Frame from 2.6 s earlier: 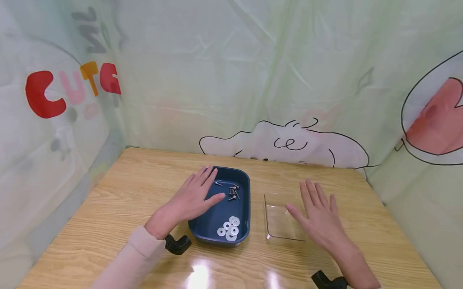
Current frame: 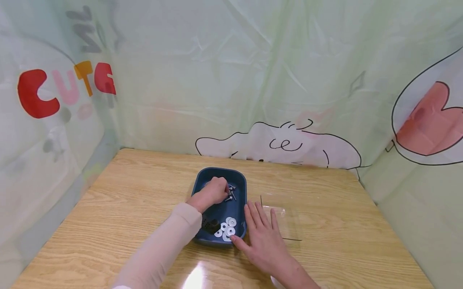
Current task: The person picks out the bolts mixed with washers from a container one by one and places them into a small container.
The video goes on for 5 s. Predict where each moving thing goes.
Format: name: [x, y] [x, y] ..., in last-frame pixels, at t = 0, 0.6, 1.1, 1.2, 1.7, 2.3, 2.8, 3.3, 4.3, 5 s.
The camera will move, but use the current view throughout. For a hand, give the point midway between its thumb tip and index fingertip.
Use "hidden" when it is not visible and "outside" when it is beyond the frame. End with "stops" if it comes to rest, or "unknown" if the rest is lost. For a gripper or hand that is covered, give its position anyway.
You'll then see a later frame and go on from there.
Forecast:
metal bolt: [229, 198] [235, 201] [240, 204] [240, 204] [240, 206] [241, 197] [244, 190] [260, 192] [277, 208] [282, 215]
left hand: [238, 193] [245, 199] [248, 199] [249, 199] [251, 200] [252, 191] [255, 184] [272, 186] [290, 202] [294, 210]

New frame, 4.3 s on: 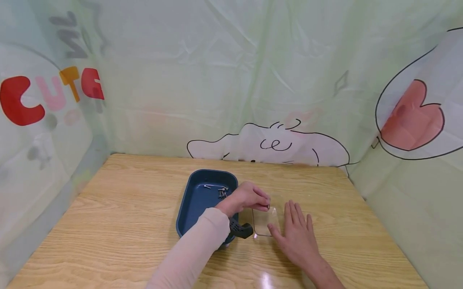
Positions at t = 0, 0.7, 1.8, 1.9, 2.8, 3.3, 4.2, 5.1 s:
metal bolt: [268, 207] [273, 213] [276, 218] stops
left hand: [281, 200] [285, 209] [279, 199] [277, 197] [253, 185] [238, 182] [235, 189] [239, 190]

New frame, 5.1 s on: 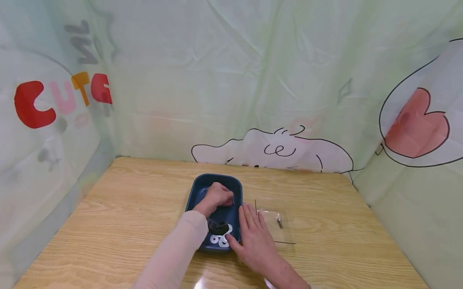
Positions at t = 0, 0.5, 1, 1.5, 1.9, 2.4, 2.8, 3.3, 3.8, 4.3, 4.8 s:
thin metal bolt: [235, 202] [237, 202] [238, 206] [237, 206] [236, 207] [237, 199] [244, 197] [256, 198] [265, 203] [269, 208] [274, 212]
left hand: [243, 194] [246, 198] [247, 200] [248, 201] [248, 199] [249, 193] [258, 191] [270, 192] [279, 198] [283, 204] [286, 207]

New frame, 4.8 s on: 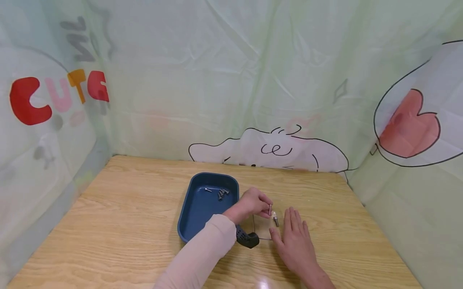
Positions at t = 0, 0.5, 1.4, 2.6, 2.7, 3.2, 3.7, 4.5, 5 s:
thin metal bolt: [271, 210] [273, 220] stops
metal bolt: [221, 195] [221, 195] [221, 195] [221, 195] [221, 195] [221, 195] [221, 195] [228, 199] [230, 200]
left hand: [282, 206] [282, 202] [263, 185] [231, 183] [229, 183] [227, 187] [229, 190] [236, 193] [239, 195]

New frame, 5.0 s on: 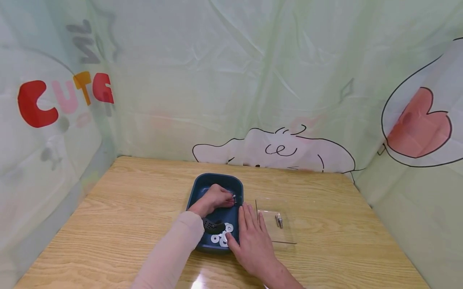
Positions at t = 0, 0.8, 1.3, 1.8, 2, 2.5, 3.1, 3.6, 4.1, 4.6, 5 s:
metal bolt: [234, 201] [237, 203] [237, 204] [234, 199] [234, 197] [238, 192] [249, 193] [258, 199] [265, 204] [271, 208] [276, 213]
left hand: [243, 196] [248, 199] [248, 198] [245, 194] [245, 192] [250, 187] [262, 188] [271, 194] [278, 199] [284, 203] [288, 208]
right hand: [243, 219] [243, 220] [243, 219] [245, 217] [251, 214] [267, 213] [284, 215] [293, 217] stops

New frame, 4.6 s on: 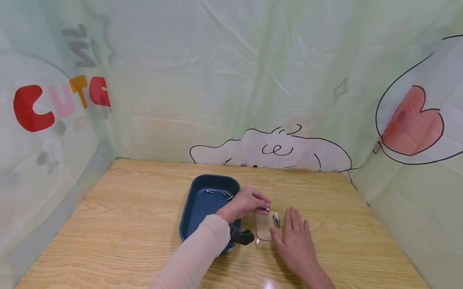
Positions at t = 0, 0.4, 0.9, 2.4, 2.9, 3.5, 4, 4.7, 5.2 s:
metal bolt: [268, 208] [273, 213] [276, 220] hidden hidden [272, 221] stops
left hand: [281, 202] [285, 207] [286, 211] [255, 184] [245, 184] [237, 189] [236, 192] [239, 193] [242, 195]
right hand: [290, 217] [290, 218] [291, 219] [271, 211] [258, 212] [246, 219] unknown

